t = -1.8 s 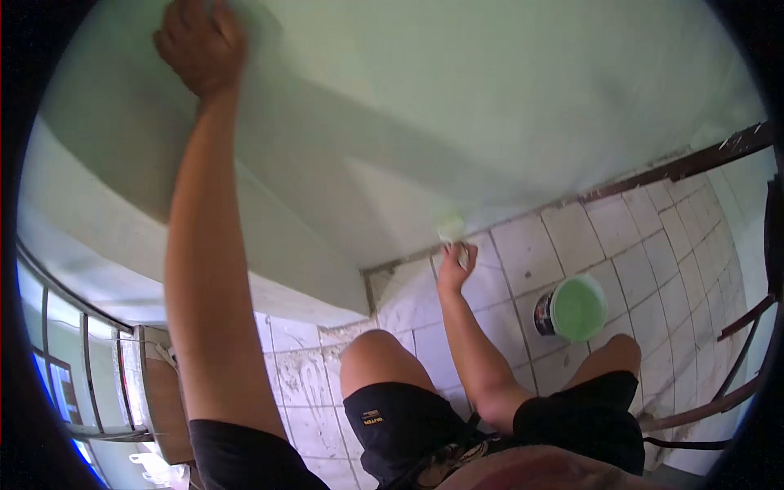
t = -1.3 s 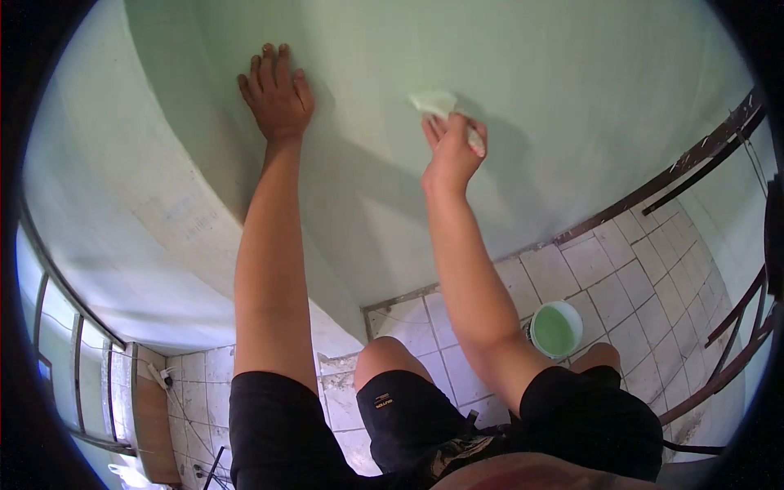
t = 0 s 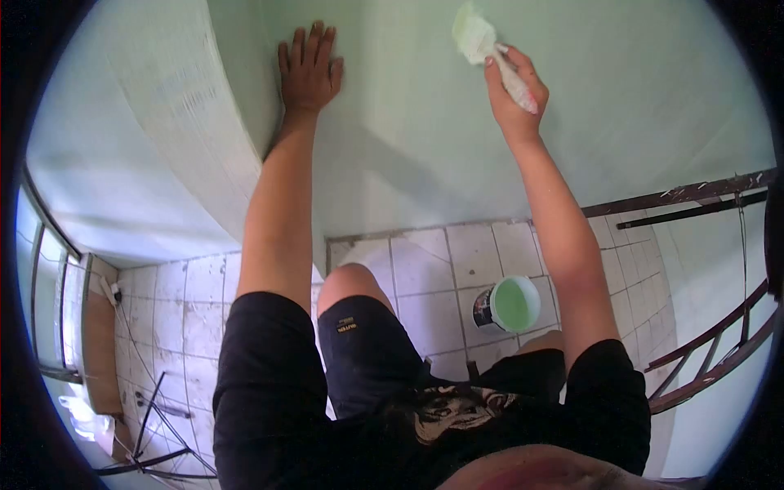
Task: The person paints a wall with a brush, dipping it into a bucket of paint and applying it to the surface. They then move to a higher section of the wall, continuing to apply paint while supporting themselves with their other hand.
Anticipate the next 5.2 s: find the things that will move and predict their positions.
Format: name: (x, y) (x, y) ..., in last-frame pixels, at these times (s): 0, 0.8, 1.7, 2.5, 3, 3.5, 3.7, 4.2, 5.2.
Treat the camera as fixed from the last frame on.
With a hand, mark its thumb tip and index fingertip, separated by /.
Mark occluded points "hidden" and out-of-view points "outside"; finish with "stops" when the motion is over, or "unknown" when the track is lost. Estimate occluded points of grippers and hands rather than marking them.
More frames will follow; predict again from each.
wide paintbrush with pale handle: (490, 53) (435, 164) hidden hidden (426, 176) (401, 238) (412, 199) (411, 210) (427, 176)
right hand: (488, 61)/(497, 54) (429, 169)/(435, 174) unknown

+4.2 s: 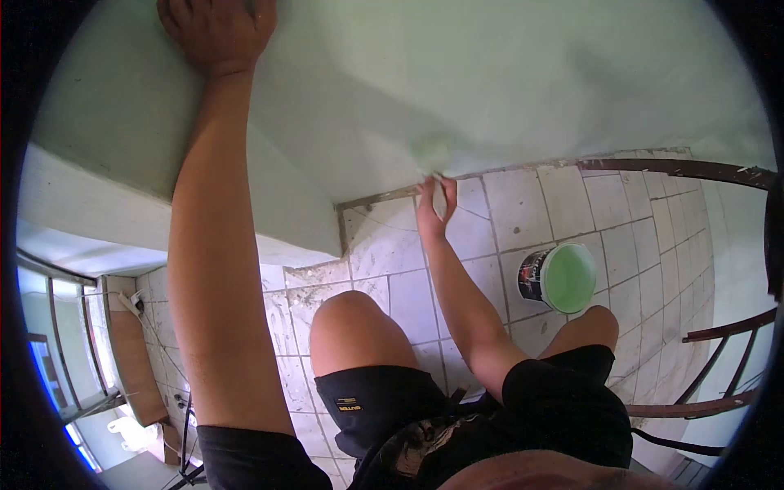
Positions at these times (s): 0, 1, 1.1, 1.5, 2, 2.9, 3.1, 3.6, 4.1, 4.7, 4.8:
wide paintbrush with pale handle: (435, 169) (453, 130) (441, 135) (438, 200) (451, 152) (458, 127) (438, 188) (466, 110) (426, 190) (436, 194) (433, 180)
right hand: (427, 179)/(432, 179) (453, 141)/(463, 144) (438, 150)/(448, 152) (435, 201)/(442, 202) (448, 164)/(459, 166) (450, 141)/(461, 141) (435, 193)/(443, 191) (464, 126)/(472, 130) (423, 191)/(429, 192) (434, 194)/(440, 192) (430, 181)/(437, 180)

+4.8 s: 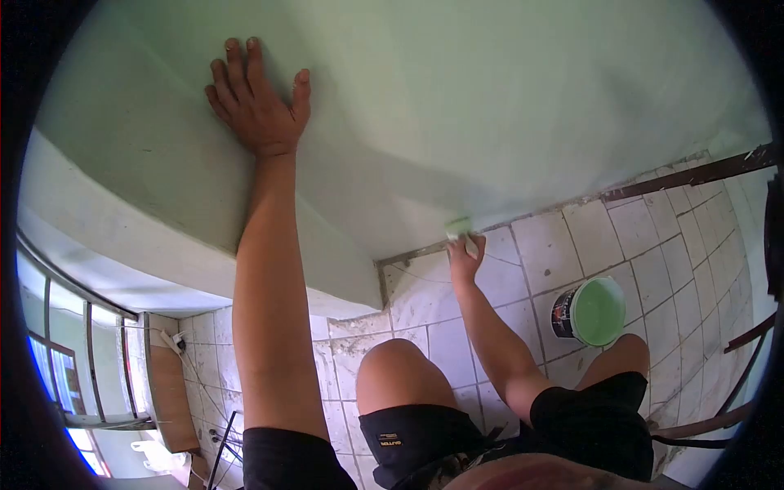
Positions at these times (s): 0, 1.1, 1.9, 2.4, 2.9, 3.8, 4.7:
wide paintbrush with pale handle: (462, 234) (527, 297) (484, 257) (465, 252) (461, 249) (463, 244) (467, 252)
left hand: (307, 66)/(255, 38) (472, 358)/(464, 358) (382, 204)/(358, 179) (379, 211)/(362, 189) stops
right hand: (458, 235)/(465, 233) (530, 299)/(535, 294) (492, 267)/(493, 263) (464, 258)/(468, 259) (462, 248)/(466, 249) stops

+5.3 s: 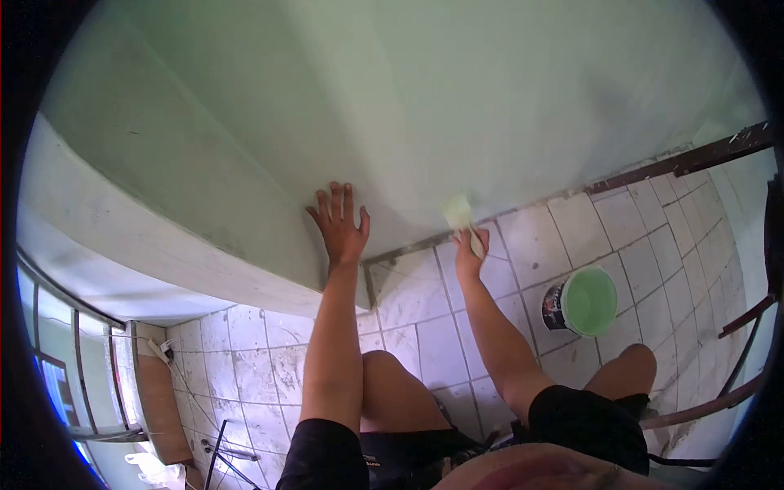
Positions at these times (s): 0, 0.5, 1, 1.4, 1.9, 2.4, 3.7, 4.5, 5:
wide paintbrush with pale handle: (462, 220) (507, 106) (498, 197) (510, 78) (494, 259) (588, 271) (628, 278) (591, 286) (579, 291)
left hand: (360, 208)/(347, 185) (373, 210)/(352, 183) (334, 178)/(314, 150) (286, 118)/(252, 77) (395, 243)/(388, 236) (509, 303)/(502, 296) (569, 312)/(558, 297) stops
right hand: (465, 228)/(470, 228) (514, 114)/(522, 117) (503, 189)/(509, 190) (510, 90)/(512, 98) (507, 245)/(503, 248) (598, 265)/(592, 263) (638, 278)/(635, 275) (593, 286)/(594, 280) (579, 295)/(580, 288)

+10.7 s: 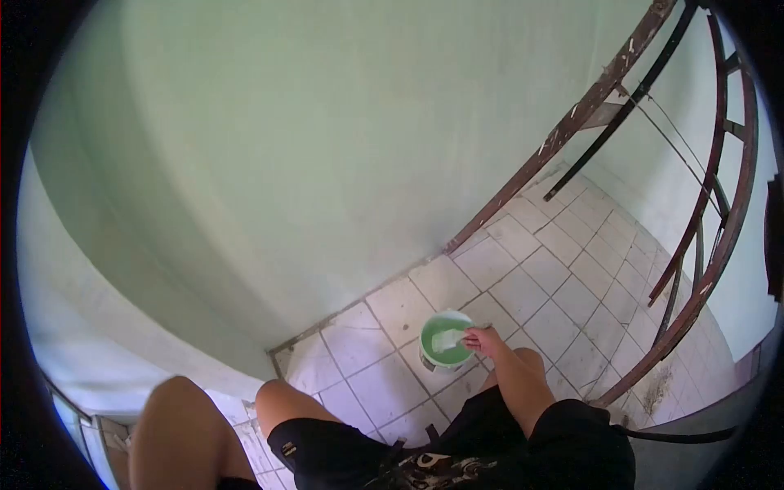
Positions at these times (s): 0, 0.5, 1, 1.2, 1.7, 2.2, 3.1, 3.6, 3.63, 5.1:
wide paintbrush with pale handle: hidden hidden (455, 333) (458, 329) (464, 320) outside hidden hidden hidden hidden

